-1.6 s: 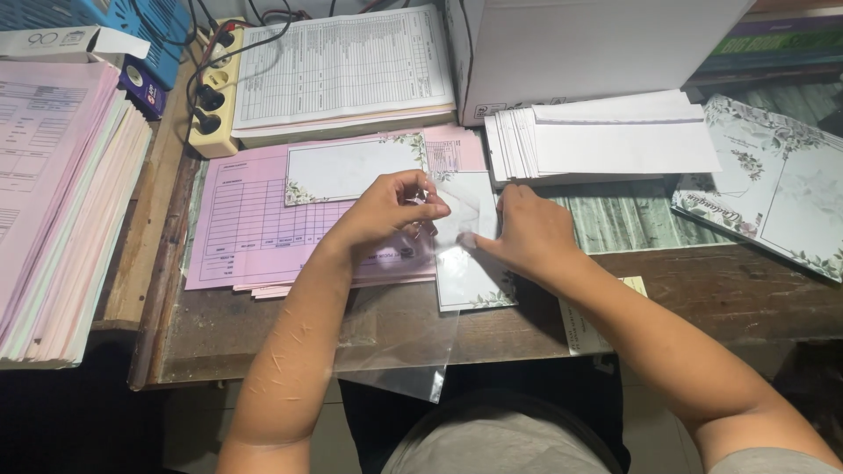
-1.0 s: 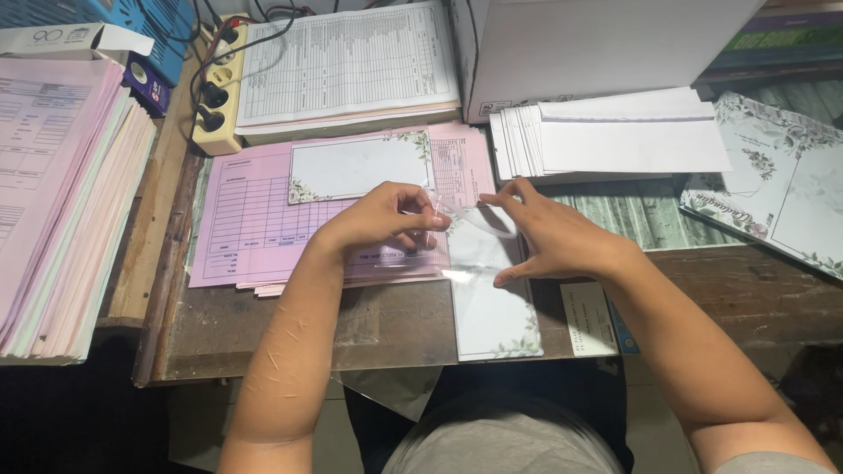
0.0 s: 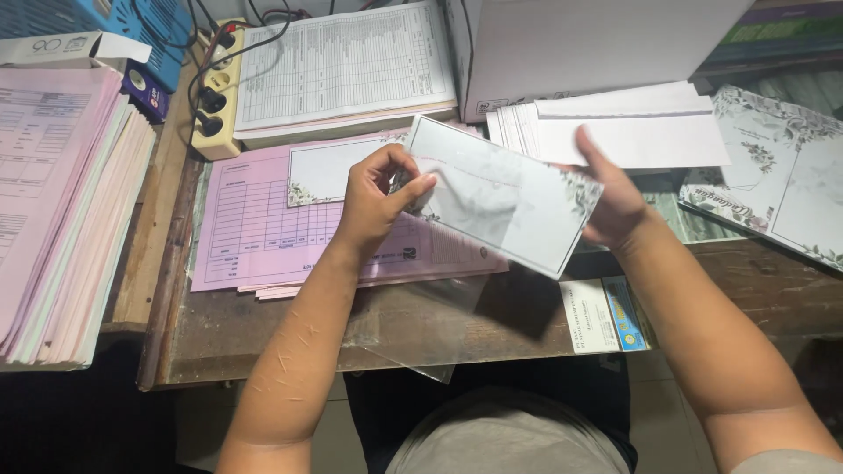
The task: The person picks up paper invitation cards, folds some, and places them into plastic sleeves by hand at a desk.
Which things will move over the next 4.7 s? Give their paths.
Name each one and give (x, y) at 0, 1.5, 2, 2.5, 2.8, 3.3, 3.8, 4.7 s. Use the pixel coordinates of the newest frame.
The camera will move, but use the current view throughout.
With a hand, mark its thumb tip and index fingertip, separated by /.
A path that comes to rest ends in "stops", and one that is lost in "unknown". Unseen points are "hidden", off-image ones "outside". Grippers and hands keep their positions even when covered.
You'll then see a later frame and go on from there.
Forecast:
folded floral invitation card: (501, 195) (654, 125) (620, 110) (583, 133) (558, 138) (530, 155) (512, 173) (455, 191)
clear plastic sleeve: (441, 270) (459, 246) (459, 239) (463, 241) (462, 245) (471, 243) (474, 239) (457, 236)
left hand: (442, 182)/(419, 182) (464, 203)/(442, 188) (452, 189)/(433, 179) (445, 184)/(425, 170) (448, 189)/(429, 170) (457, 209)/(440, 165) (458, 218)/(446, 180) (437, 169)/(435, 164)
right hand: (580, 138)/(515, 176) (573, 156)/(588, 124) (563, 167)/(580, 132) (540, 189)/(544, 169) (531, 197)/(528, 188) (527, 171)/(528, 160) (562, 143)/(582, 109) (582, 179)/(517, 124)

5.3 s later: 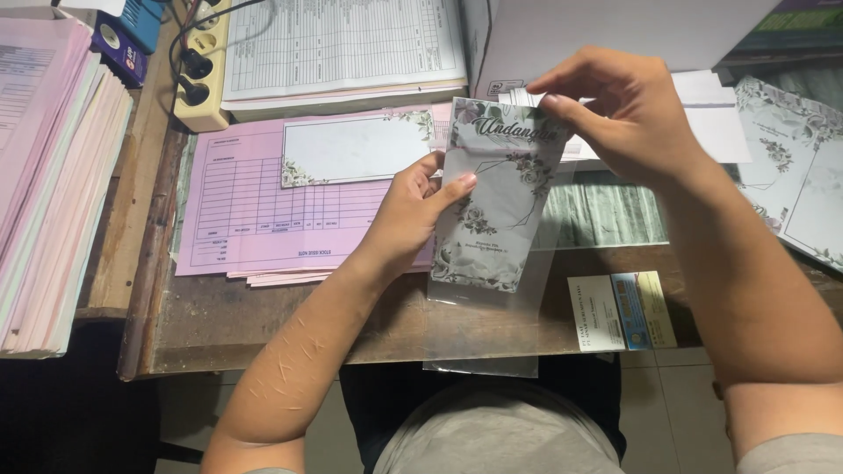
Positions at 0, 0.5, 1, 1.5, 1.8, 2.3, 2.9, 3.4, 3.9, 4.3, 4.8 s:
folded floral invitation card: (497, 198) (474, 232) (480, 269) (472, 286) (477, 294) (454, 310) (501, 272) (524, 42) (455, 196) stops
clear plastic sleeve: (490, 253) (473, 254) (481, 278) (478, 284) (484, 281) (461, 292) (500, 255) (517, 56) (458, 218) (457, 203) (458, 193)
left hand: (471, 179)/(469, 159) (458, 172)/(455, 156) (463, 171)/(485, 158) (448, 167)/(477, 160) (438, 161)/(472, 151) (438, 159)/(474, 146) (465, 181)/(455, 155) (464, 48)/(463, 37) (433, 275)/(432, 272) (444, 267)/(438, 261) (428, 238)/(428, 222)
right hand: (544, 102)/(535, 96) (518, 121)/(487, 146) (529, 166)/(491, 175) (531, 193)/(482, 213) (543, 172)/(491, 209) (531, 173)/(483, 219) (518, 161)/(510, 134) (549, 47)/(559, 26) (504, 288)/(494, 256) (505, 284)/(502, 269) (507, 222)/(500, 232)

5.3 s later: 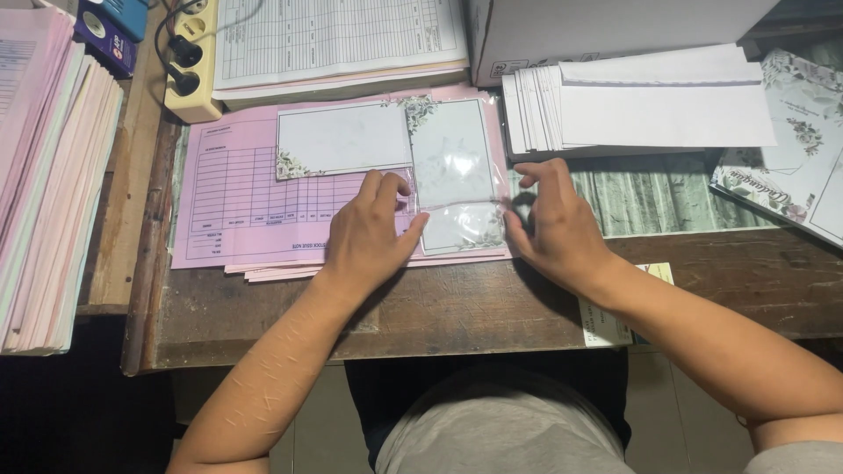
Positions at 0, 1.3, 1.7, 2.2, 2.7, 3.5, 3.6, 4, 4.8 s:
folded floral invitation card: (453, 178) (463, 174) (498, 196) (414, 149) (358, 146) (356, 143) (362, 140) (418, 130) (663, 231)
clear plastic sleeve: (456, 178) (464, 174) (498, 194) (414, 148) (358, 144) (357, 140) (364, 136) (420, 128) (663, 229)
left hand: (423, 220)/(406, 195) (439, 250)/(439, 248) (449, 217)/(453, 210) (391, 123)/(388, 105) (309, 148)/(306, 105) (299, 154)/(268, 116) (300, 158)/(271, 112) (292, 115)/(267, 97) (231, 137)/(175, 131)
right hand: (512, 207)/(516, 176) (503, 267)/(493, 223) (531, 208)/(521, 193) (516, 119)/(517, 104) (434, 104)/(438, 105) (426, 126)/(435, 110) (430, 120)/(440, 104) (503, 108)/(512, 94) (540, 202)/(563, 159)

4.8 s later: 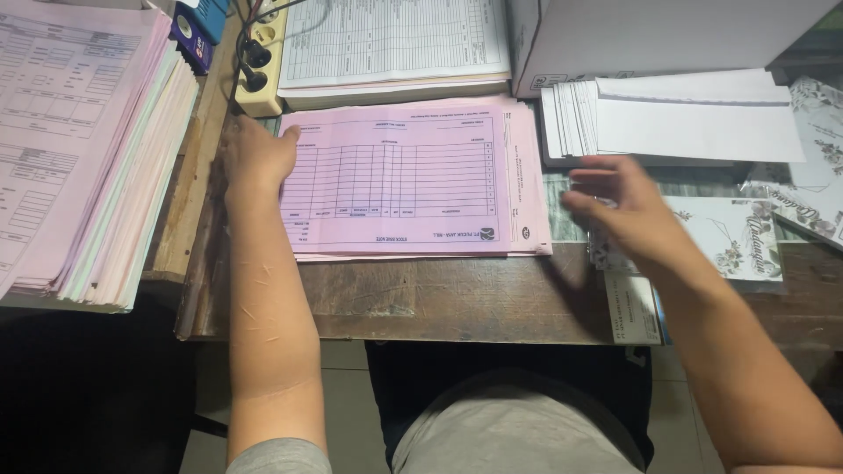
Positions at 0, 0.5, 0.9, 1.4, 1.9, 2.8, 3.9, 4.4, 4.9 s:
stack of pink forms: (395, 179) (405, 182) (419, 184) (410, 180) (422, 166) hidden outside (40, 154) (79, 125)
left hand: (291, 130)/(242, 122) (315, 134)/(269, 141) (336, 138)/(282, 133) (336, 151)/(303, 141) (221, 138)/(278, 127) unknown
right hand: (575, 197)/(598, 161) (503, 170)/(547, 156) (488, 189)/(521, 176) (493, 187)/(494, 163) (551, 158)/(531, 131) (521, 198)/(501, 182) (492, 214)/(478, 201) (495, 212)/(482, 200) (509, 207)/(500, 181)

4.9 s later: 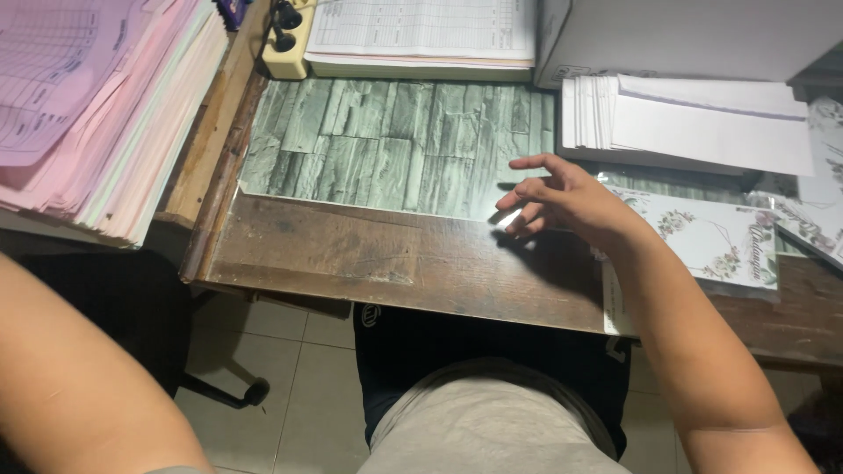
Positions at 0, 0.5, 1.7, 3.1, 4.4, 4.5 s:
folded floral invitation card: (692, 238) (680, 241) (466, 153) (428, 143) (439, 115) (446, 116)
clear plastic sleeve: (692, 237) (680, 240) (466, 151) (428, 142) (439, 114) (447, 115)
stack of pink forms: (115, 61) (199, 3) stops
right hand: (521, 188)/(514, 165) (743, 259)/(779, 245) (541, 135)/(533, 132) (509, 145)/(512, 129) (485, 154)/(501, 128) (488, 154)/(504, 123)

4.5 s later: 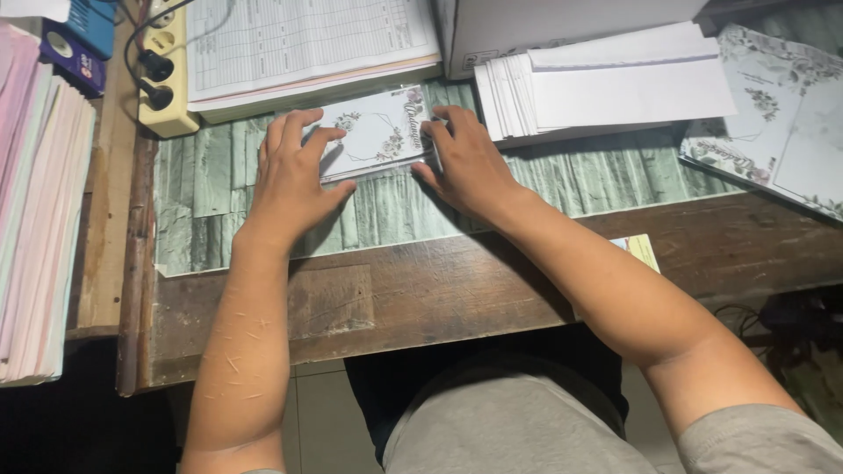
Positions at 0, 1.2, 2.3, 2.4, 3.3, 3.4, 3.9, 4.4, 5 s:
clear plastic sleeve: hidden hidden hidden hidden hidden hidden (431, 217) (426, 284) (377, 224)
left hand: (347, 188)/(339, 139) (391, 179)/(394, 146) (364, 165)/(362, 140) (362, 166)/(361, 141) (377, 160)/(364, 116) (418, 182)/(379, 107) (453, 191)/(462, 168) (440, 168)/(443, 157) (458, 193)/(442, 159)
right hand: (419, 163)/(426, 128) (708, 153)/(727, 116) unknown

